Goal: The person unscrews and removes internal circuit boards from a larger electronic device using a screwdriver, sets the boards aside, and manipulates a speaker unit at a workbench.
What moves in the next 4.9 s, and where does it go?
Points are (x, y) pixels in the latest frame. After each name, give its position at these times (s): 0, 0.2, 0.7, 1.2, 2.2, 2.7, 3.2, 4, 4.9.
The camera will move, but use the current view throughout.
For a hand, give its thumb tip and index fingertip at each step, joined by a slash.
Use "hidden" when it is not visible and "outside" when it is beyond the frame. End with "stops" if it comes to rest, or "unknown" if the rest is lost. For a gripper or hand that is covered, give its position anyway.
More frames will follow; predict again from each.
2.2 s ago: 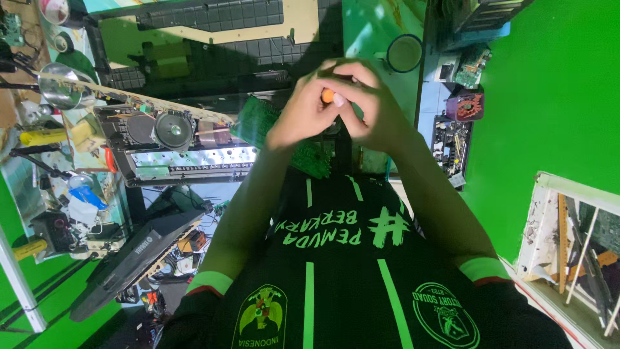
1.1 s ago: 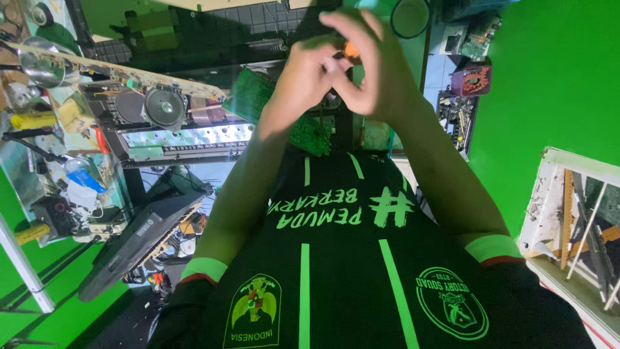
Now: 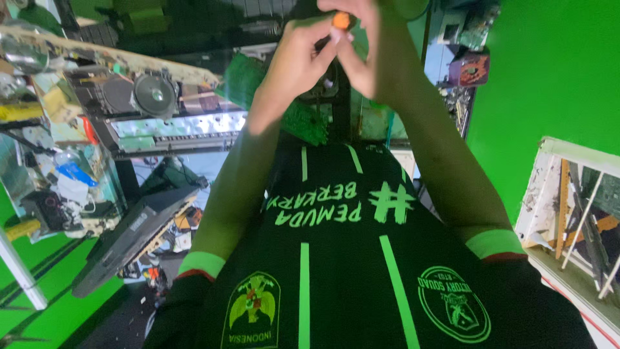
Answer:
orange and black screwdriver: (340, 21) (349, 29) (348, 29) (330, 39) (301, 72) (286, 89) (306, 98) (287, 64) (273, 40)
small green and beige circuit board: (275, 101) (275, 101) (275, 101) (275, 101) (275, 101) (275, 101) (275, 101) (324, 91) (291, 53)
long beige circuit board: (116, 60) (116, 60) (116, 60) (116, 60) (116, 60) (116, 60) (116, 60) (116, 60) (153, 63)
round metal speaker: (325, 83) (325, 83) (325, 83) (325, 83) (325, 83) (349, 71) (343, 74) (329, 80) hidden
left hand: (344, 39)/(348, 33) (344, 49)/(346, 36) (344, 45)/(346, 30) (341, 45)/(340, 36) (249, 48)/(257, 64) (298, 95)/(295, 110) (312, 106)/(304, 112) (296, 68)/(299, 88) (273, 34)/(275, 56)
right hand: (327, 35)/(343, 13) (332, 33)/(343, 14) (344, 39)/(343, 20) (362, 39)/(362, 35) (350, 83)/(355, 73) (340, 74)/(354, 56) unknown

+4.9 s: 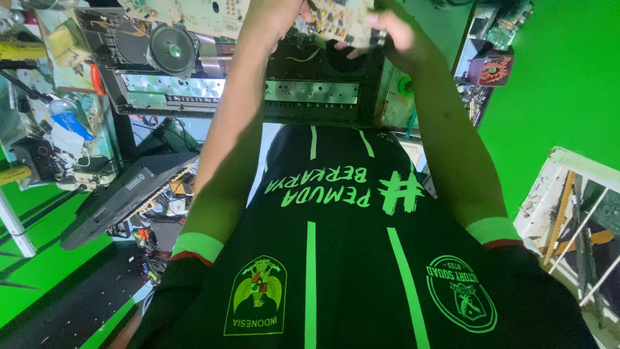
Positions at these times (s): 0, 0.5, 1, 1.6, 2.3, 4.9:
orange and black screwdriver: (303, 4) outside outside outside outside (305, 36)
small green and beige circuit board: (339, 19) outside outside outside outside hidden
long beige circuit board: (174, 10) outside outside outside outside hidden
left hand: outside/(302, 23) outside outside outside outside (301, 44)/(300, 2)
right hand: (355, 13)/(313, 11) outside outside outside outside unknown

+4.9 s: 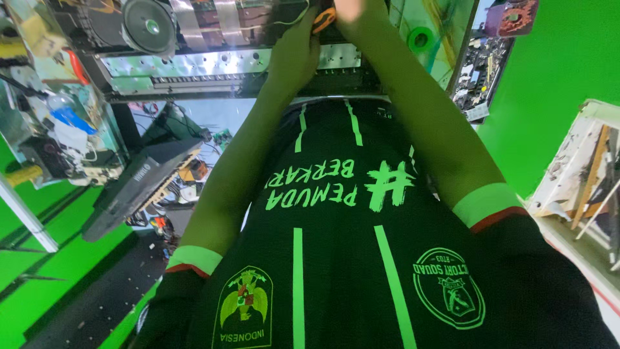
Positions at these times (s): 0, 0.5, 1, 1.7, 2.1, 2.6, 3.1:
orange and black screwdriver: (323, 21) (316, 20) (325, 14) (322, 4) (322, 5) (318, 0) outside
left hand: (319, 29)/outside (310, 29)/(311, 5) (323, 24)/(317, 6) (323, 15)/(318, 2) (322, 17)/(317, 5) (320, 12)/(315, 2) (351, 13)/(364, 15)

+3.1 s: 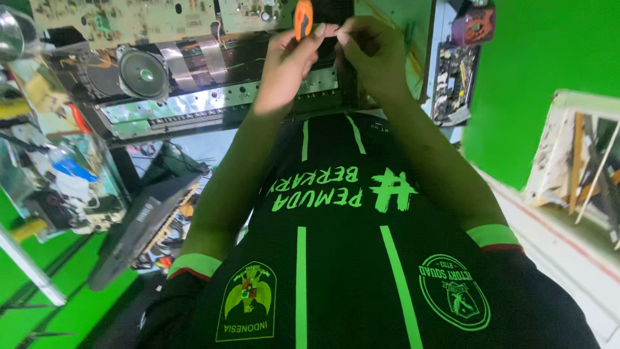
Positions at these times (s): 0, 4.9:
orange and black screwdriver: (303, 23) (311, 44)
left hand: (318, 35)/(330, 36) (321, 49)/(323, 55)
right hand: (343, 39)/(342, 36) (328, 29)/(334, 28)

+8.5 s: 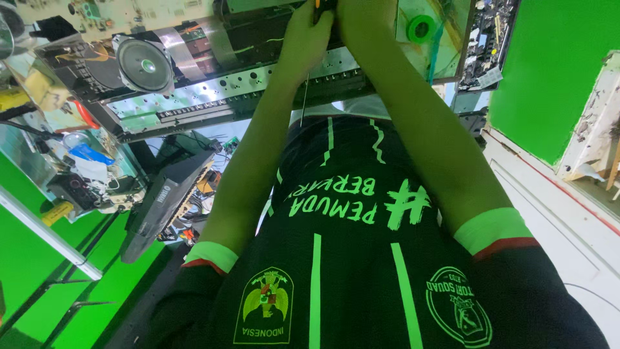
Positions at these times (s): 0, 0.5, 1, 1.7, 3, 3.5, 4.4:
orange and black screwdriver: (317, 12) (320, 9) outside (323, 9) (340, 25) (341, 21) (335, 26)
left hand: (335, 1)/outside (337, 4)/outside outside (337, 17)/(340, 12) (347, 39)/(348, 32) (350, 36)/(353, 30) (341, 42)/(348, 32)

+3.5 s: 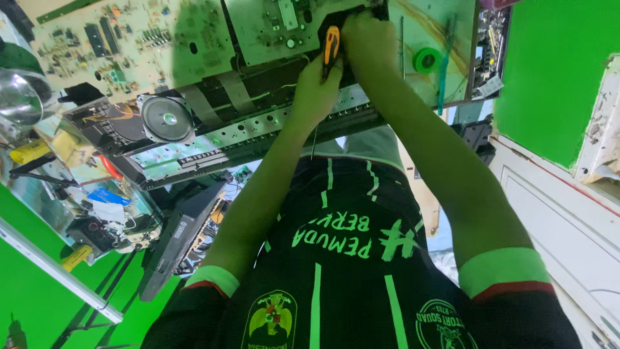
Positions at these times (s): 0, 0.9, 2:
orange and black screwdriver: (330, 51) (325, 56) (422, 135)
left hand: (340, 65)/(342, 58) (332, 70)/(338, 60) (400, 140)/(411, 121)
right hand: (352, 30)/(354, 31) (336, 60)/(340, 48) (368, 123)/(352, 115)

